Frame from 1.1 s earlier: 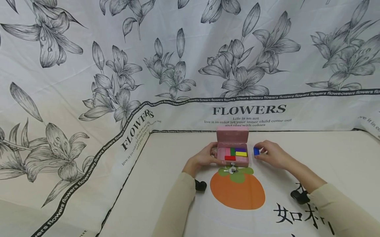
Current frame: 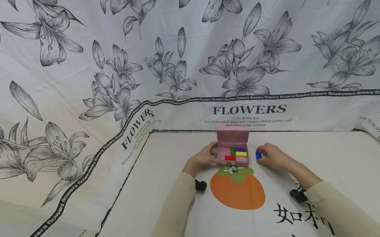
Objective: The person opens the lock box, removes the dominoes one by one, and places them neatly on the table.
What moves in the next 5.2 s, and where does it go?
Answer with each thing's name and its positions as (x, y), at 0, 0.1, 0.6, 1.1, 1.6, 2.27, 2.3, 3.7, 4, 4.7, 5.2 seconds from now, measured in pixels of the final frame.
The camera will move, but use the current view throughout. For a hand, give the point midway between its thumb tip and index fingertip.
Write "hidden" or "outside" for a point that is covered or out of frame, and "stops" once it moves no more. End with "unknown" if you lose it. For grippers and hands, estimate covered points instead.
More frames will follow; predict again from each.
red domino: (230, 158) (230, 158) (230, 158) (230, 158) (230, 158) (230, 158) (230, 158) (229, 157) (228, 157) (222, 156) (222, 156)
right hand: (261, 157) (261, 157) (261, 157) (265, 157) (264, 156) (253, 154) (252, 154) (238, 156) (236, 157) (228, 155) (228, 156)

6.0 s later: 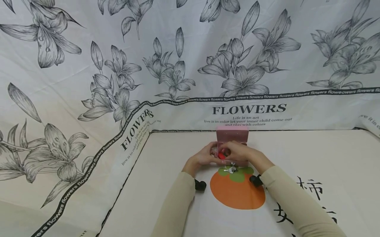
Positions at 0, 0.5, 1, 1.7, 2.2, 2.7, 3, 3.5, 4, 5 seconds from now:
red domino: (222, 156) (223, 154) (223, 154) (223, 154) (226, 150) (233, 148) (237, 148) (243, 148) (245, 150) (256, 151)
right hand: (226, 158) (228, 156) (226, 157) (228, 156) (230, 152) (237, 150) (241, 151) (246, 151) (248, 152) (259, 154)

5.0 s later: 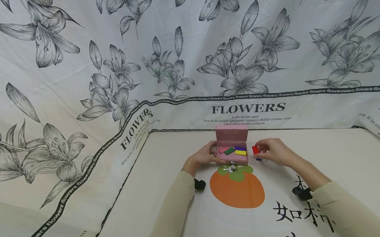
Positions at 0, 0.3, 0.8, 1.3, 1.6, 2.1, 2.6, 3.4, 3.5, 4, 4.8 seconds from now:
red domino: (256, 150) (259, 151) (264, 152) (267, 153) stops
right hand: (258, 153) (262, 153) (267, 154) (270, 156) (271, 156) (271, 155) (271, 156) (274, 156) (274, 157) (271, 156) (254, 154)

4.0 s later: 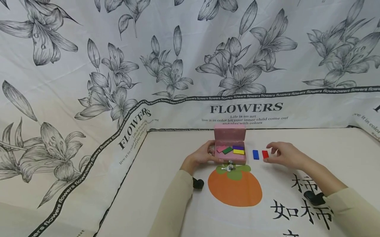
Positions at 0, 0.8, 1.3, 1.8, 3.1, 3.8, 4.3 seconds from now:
right hand: (269, 155) (252, 153) (243, 152) (237, 151) (230, 152) stops

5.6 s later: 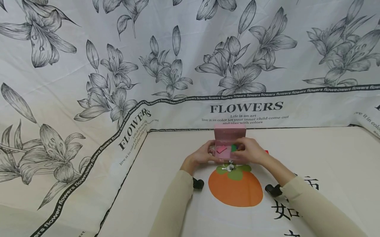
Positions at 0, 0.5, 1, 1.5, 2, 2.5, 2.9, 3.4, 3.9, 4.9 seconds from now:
green domino: (234, 148) (243, 149) (251, 150) (262, 150) (272, 151) (275, 154) stops
right hand: (237, 149) (245, 149) (254, 151) (265, 152) (275, 152) (279, 155) (277, 154) (277, 154) (277, 155) (268, 151)

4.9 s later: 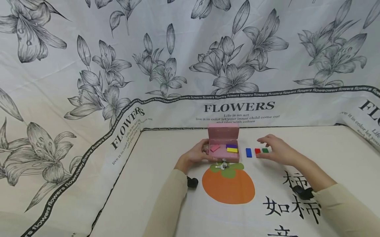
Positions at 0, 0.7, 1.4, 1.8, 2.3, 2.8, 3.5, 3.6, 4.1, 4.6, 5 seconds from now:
right hand: (261, 149) (240, 150) (227, 148) (223, 147) (219, 146) (218, 149) (219, 151) (219, 151) (219, 151) stops

